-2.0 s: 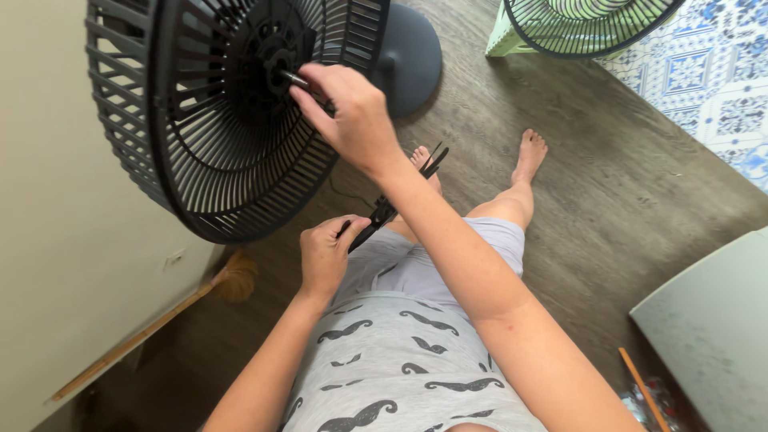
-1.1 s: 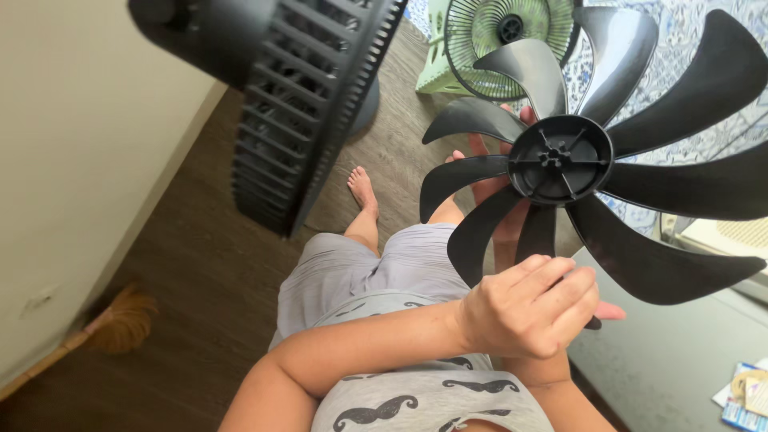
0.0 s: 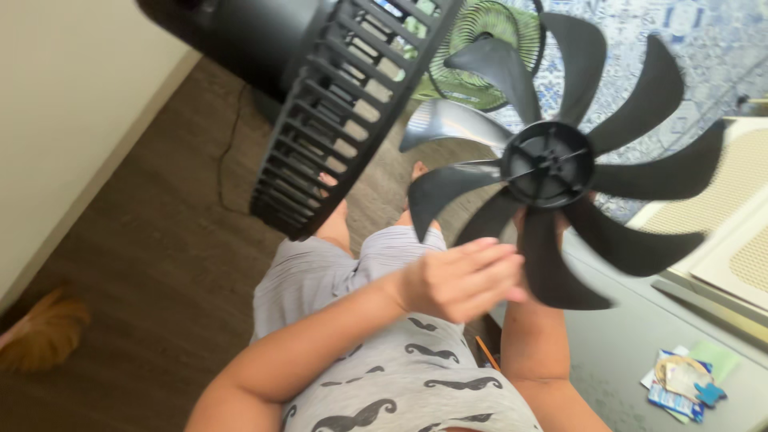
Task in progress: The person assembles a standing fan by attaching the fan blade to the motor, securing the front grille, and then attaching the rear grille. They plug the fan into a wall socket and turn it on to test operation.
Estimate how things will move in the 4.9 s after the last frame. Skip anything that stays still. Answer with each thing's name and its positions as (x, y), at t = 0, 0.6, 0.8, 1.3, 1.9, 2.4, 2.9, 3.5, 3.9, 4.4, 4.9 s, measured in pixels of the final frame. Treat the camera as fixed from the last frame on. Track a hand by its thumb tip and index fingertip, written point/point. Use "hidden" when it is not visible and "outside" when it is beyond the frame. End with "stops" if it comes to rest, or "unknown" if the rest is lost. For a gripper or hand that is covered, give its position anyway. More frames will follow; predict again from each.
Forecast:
black standing fan: (324, 72) (324, 72) (324, 72) (324, 72) (350, 111) (369, 89) (388, 88) (396, 87) (382, 99) (369, 78) (349, 3)
black fan blade: (548, 164) (506, 143) (455, 113) (420, 109) (418, 108) (422, 101) (384, 91) (376, 58) (375, 43) (384, 40) (406, 51)
left hand: (523, 291)/(508, 268) (427, 260)/(421, 211) (393, 364)/(394, 328) (382, 233)/(249, 124) (366, 224)/(281, 134) (363, 242)/(290, 141) (362, 256)/(295, 151) outside outside outside outside
right hand: (521, 202)/(528, 157) (516, 170)/(531, 122) (468, 140)/(484, 96) (424, 137)/(433, 103) (420, 136)/(430, 119) (419, 161)/(432, 142) (391, 150)/(417, 109) (395, 151)/(413, 116) (399, 149)/(406, 114) (403, 157)/(401, 130) (385, 131)/(406, 55)

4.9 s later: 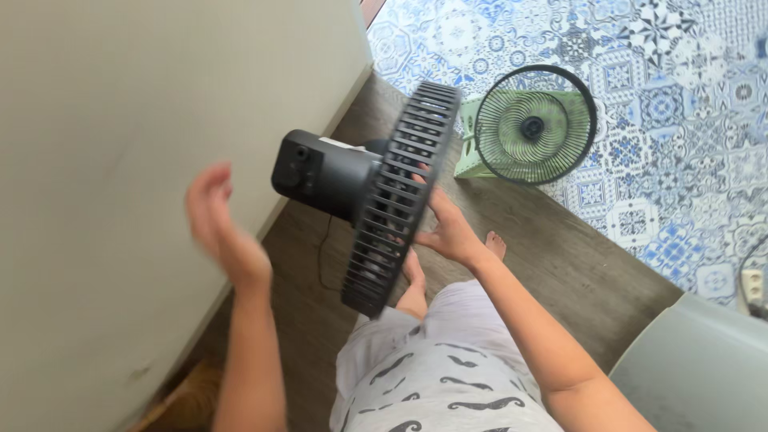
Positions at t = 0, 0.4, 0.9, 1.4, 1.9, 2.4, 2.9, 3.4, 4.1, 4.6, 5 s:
black fan blade: (406, 198) (409, 142) (409, 142) (409, 142) (409, 142) hidden hidden hidden (379, 168) (370, 158) (374, 155)
black blade lock cap: (532, 127) (532, 127) (532, 127) (521, 121) (468, 149) (404, 176) (376, 214) (393, 193) (418, 163) (399, 165) (410, 155)
left hand: (215, 197)/(226, 173) (527, 212)/(525, 188) (508, 181)/(500, 173) (483, 183)/(476, 176) (430, 196)/(415, 185) (405, 232)/(395, 227) (381, 223)/(348, 201) (381, 191)/(377, 178) (387, 173)/(381, 193) (376, 168)/(369, 172) (375, 168)/(370, 173)
right hand: (408, 233)/(419, 180) (494, 202)/(493, 195) (494, 165)/(499, 156) (488, 155)/(503, 136) (430, 184)/(432, 155) (390, 183)/(401, 149) (379, 220)/(392, 181) (386, 194)/(402, 162) (387, 182)/(394, 156) (388, 168)/(377, 176) (384, 184)/(387, 156)

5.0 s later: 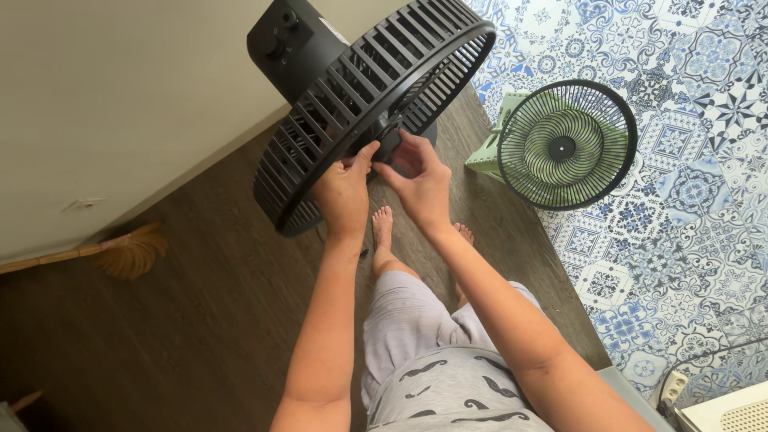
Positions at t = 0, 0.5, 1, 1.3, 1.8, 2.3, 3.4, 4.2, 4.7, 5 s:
right hand: (382, 165)/(399, 137) (401, 145)/(391, 150) (388, 161)/(407, 125) (394, 145)/(397, 137) (400, 148)/(411, 129) (388, 165)/(401, 129) (384, 161)/(411, 130) (394, 151)/(405, 134) (415, 140)/(409, 138) (419, 144)/(416, 134)

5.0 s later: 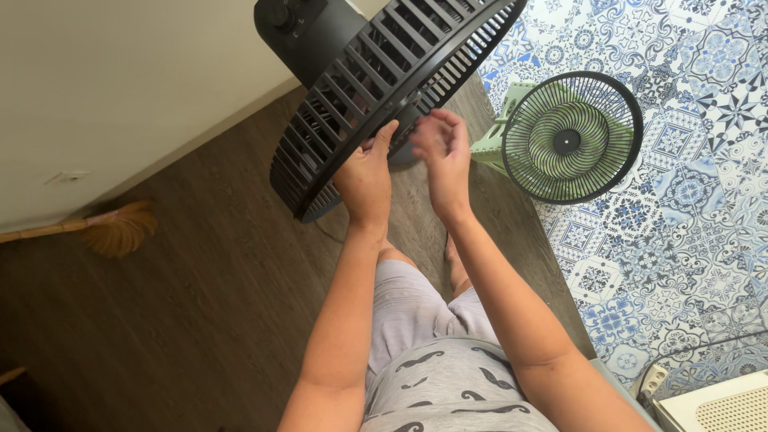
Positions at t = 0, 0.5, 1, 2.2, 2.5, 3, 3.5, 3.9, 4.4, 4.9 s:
black fan blade: (398, 104) (397, 106) (394, 106) (385, 105) (382, 108) (385, 102) (380, 112) (379, 101) (382, 103) (385, 109)
black blade lock cap: (409, 119) (407, 120) (402, 120) (396, 128) (390, 132) (397, 122) (383, 145) (388, 122) (385, 129) (394, 126)
left hand: (393, 123)/(388, 118) (392, 124)/(387, 120) (392, 123)/(388, 118) (385, 115)/(383, 116) (383, 116)/(384, 112) (385, 112)/(384, 112) (387, 115)/(384, 111) (385, 105)/(379, 102) (380, 111)/(374, 113) (384, 110)/(373, 110)
right hand: (430, 128)/(428, 116) (433, 115)/(399, 133) (409, 129)/(414, 118) (389, 138)/(410, 96) (401, 108)/(390, 122) (393, 126)/(406, 116) (398, 119)/(390, 128) (391, 123)/(406, 123) (393, 126)/(394, 108) (392, 131)/(402, 106)

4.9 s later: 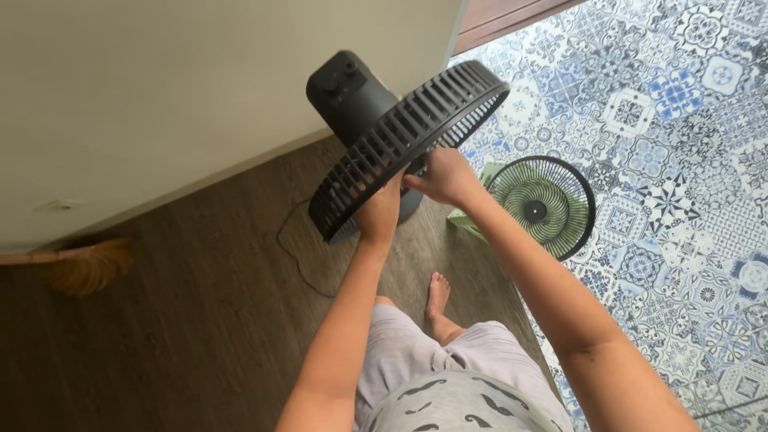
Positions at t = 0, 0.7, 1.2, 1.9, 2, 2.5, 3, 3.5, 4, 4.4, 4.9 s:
black fan blade: (407, 156) (405, 160) (397, 165) (323, 143) (323, 143) (323, 143) (323, 143) (323, 143) (323, 143) hidden hidden
black blade lock cap: (418, 164) (418, 168) (431, 172) (403, 163) (398, 162) (377, 155) (377, 155) hidden hidden hidden hidden
round black front grille: (536, 210) (536, 210) (536, 210) (536, 210) (536, 210) (539, 220) (527, 228) (417, 128) (369, 178) (341, 143) (330, 144)
left hand: (404, 159)/(394, 159) (399, 162)/(393, 165) (395, 188)/(385, 194) (474, 271)/(470, 269) (460, 267)/(453, 272) (416, 259)/(415, 265) (434, 218)/(430, 206) (311, 217)/(331, 217) (220, 247)/(265, 228) (259, 220)/(275, 208) (264, 214)/(263, 194)
right hand: (405, 180)/(415, 162) (401, 185)/(419, 169) (391, 193)/(419, 182) (480, 291)/(485, 283) (477, 288)/(484, 277) (512, 267)/(517, 266) (653, 234)/(646, 222) (504, 220)/(517, 185) (469, 141)/(461, 119) (385, 82)/(392, 35) (361, 93)/(366, 30)

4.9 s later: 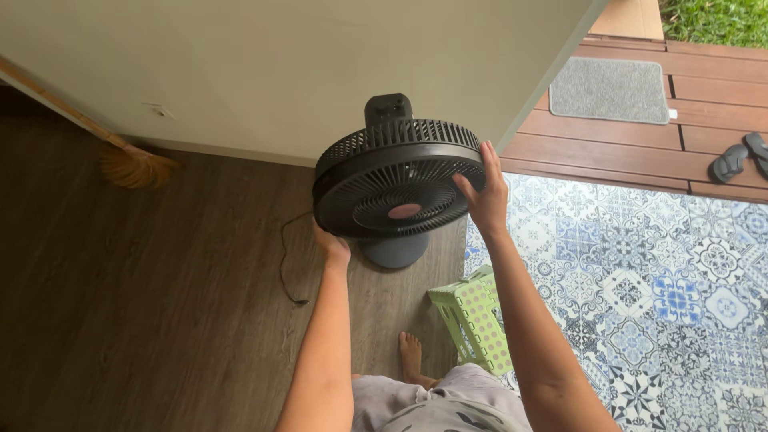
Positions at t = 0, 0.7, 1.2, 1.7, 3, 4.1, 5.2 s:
black standing fan: (396, 156) (396, 156) (389, 149) (374, 151) (387, 145) (384, 161) (390, 151)
round black front grille: (403, 198) (398, 192) (394, 189) (392, 193) (379, 184) (384, 201) (391, 190)
left hand: (314, 215)/(325, 201) (299, 209)/(307, 196) (291, 212)/(301, 198) (350, 192)/(313, 135) (276, 188)/(300, 168) (335, 214)/(354, 198) (309, 186)/(285, 191)
right hand: (456, 176)/(485, 143) (457, 178)/(478, 132) (446, 176)/(465, 137) (436, 194)/(456, 140) (488, 193)/(468, 180) (425, 213)/(414, 202) (466, 180)/(485, 177)

